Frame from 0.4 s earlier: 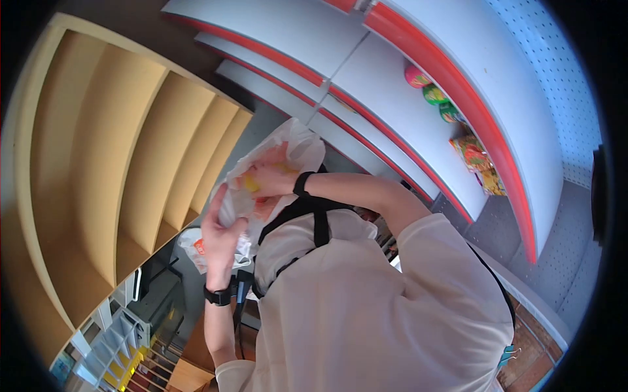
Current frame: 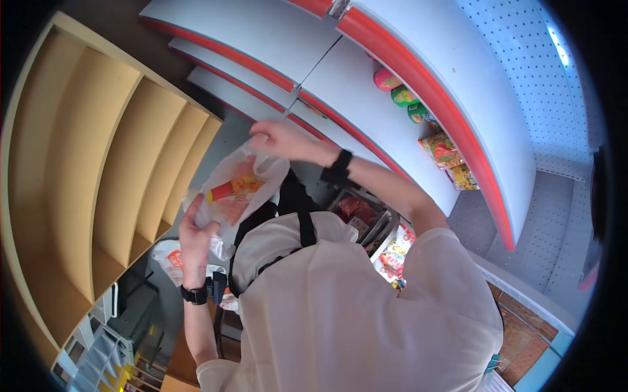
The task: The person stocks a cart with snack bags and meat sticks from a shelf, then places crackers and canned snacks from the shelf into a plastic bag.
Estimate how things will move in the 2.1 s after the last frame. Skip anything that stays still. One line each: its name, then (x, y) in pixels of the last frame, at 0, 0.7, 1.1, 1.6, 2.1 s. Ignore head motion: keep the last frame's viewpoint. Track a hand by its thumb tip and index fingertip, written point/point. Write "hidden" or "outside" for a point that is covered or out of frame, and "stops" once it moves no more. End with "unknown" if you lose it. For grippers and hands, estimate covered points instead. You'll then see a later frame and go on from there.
white plastic bag with orange print: (238, 186) (228, 178) (228, 178) (238, 173) (262, 150)
red snack can with yellow lid: (222, 191) (218, 196) (215, 199) (223, 196) (238, 174)
left hand: (214, 226)/(202, 195) (206, 226)/(192, 200) (207, 225)/(192, 198) (215, 220)/(200, 192) (241, 205)/(228, 169)
right hand: (254, 144)/(255, 133) (387, 46)/(387, 44) (363, 39)/(368, 33) (327, 64)/(336, 46) (259, 186)/(257, 155)

